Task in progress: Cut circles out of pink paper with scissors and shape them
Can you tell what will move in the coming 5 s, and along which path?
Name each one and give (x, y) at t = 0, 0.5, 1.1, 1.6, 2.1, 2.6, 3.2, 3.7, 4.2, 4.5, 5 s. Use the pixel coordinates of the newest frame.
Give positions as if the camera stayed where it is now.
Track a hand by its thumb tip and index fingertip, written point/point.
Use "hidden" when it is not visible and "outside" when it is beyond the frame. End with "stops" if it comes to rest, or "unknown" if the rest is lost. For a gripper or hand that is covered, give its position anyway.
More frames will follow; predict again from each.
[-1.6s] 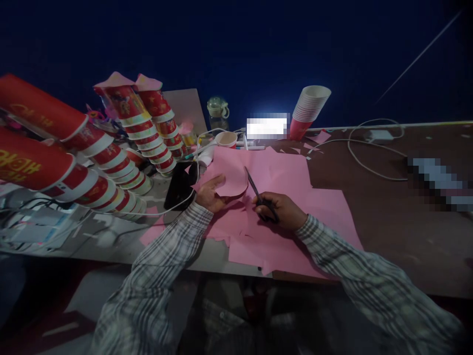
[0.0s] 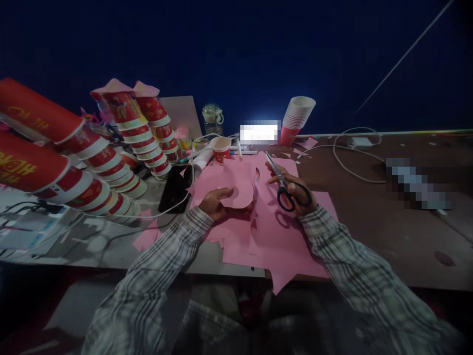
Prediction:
black-handled scissors: (282, 182) (283, 189) (277, 180) (284, 175) (262, 188) (255, 196) (255, 197) (256, 193) stops
pink paper circle cutout: (238, 187) (248, 195) (244, 176) (223, 167) (226, 169) (221, 167) (222, 168) (232, 173) (238, 177) stops
large pink paper sheet: (284, 219) (295, 224) (284, 221) (267, 215) stops
left hand: (232, 188)/(247, 192) (244, 197)/(253, 204) (227, 178)/(238, 178) (226, 176)/(223, 181) (229, 176)/(222, 188) (224, 175)/(222, 180) (225, 176)/(226, 176) (236, 181)/(234, 187) (241, 188)/(240, 189) stops
right hand: (289, 185)/(271, 185) (291, 200)/(271, 198) (270, 183)/(265, 182) (276, 184)/(269, 175) (253, 203)/(249, 190) (252, 204)/(249, 205) (254, 206)/(250, 207) (251, 204)/(248, 200) (252, 201)/(252, 198) stops

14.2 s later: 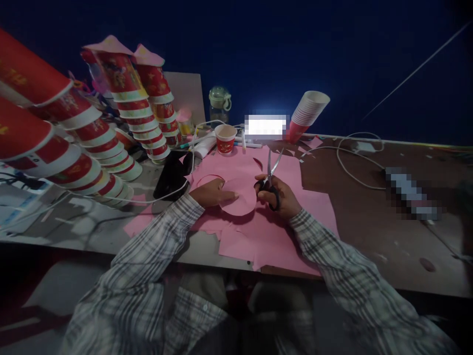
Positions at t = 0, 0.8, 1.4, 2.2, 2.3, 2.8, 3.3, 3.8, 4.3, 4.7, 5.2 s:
black-handled scissors: (268, 182) (281, 177) (266, 181) (259, 187) stops
pink paper circle cutout: hidden (253, 181) (240, 172) (238, 174) (238, 174) (237, 173) (235, 173) (233, 173) (231, 173) stops
right hand: (257, 194)/(257, 179) (266, 183)/(271, 177) (255, 192)/(258, 187) (250, 196)/(253, 194) (250, 196)/(253, 194) (249, 195)/(252, 194) (249, 196)/(252, 195) (248, 198)/(252, 196) stops

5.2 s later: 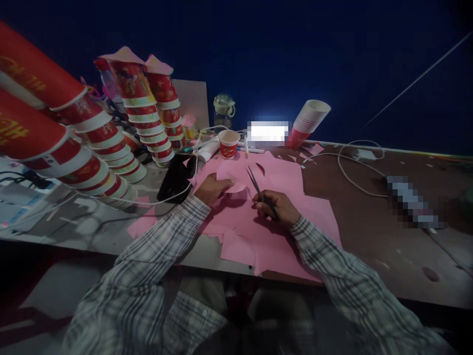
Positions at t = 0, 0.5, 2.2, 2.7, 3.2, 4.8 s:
black-handled scissors: (260, 194) (261, 193) (259, 195) (262, 194) (261, 196) (273, 183)
pink paper circle cutout: (232, 177) (238, 180) (234, 181) (236, 185) (237, 189) (235, 181)
right hand: (253, 205)/(254, 202) (253, 203)/(255, 201) (251, 203)/(255, 204) (255, 204)/(256, 203) (254, 205)/(255, 204) (262, 189)/(264, 184)

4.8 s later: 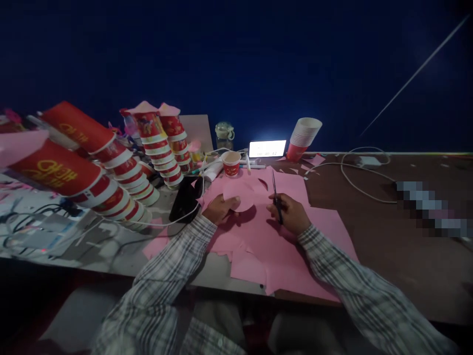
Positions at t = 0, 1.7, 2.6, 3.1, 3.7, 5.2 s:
black-handled scissors: (276, 198) (281, 193) (281, 195) (286, 193) (286, 192) (280, 191)
pink paper circle cutout: (239, 198) (232, 191) (217, 181) (225, 187) (229, 195) (201, 187)
large pink paper sheet: (280, 231) (280, 231) (280, 231) (292, 244) (295, 256) (289, 229)
left hand: (244, 197)/(241, 202) (236, 194)/(233, 191) (216, 183)/(215, 181) (225, 188)/(223, 186) (233, 200)/(228, 197) (209, 186)/(209, 195)
right hand: (265, 205)/(268, 199) (275, 202)/(281, 189) (280, 205)/(279, 193) (283, 201)/(283, 188) (280, 199)/(285, 186) (279, 201)/(282, 187)

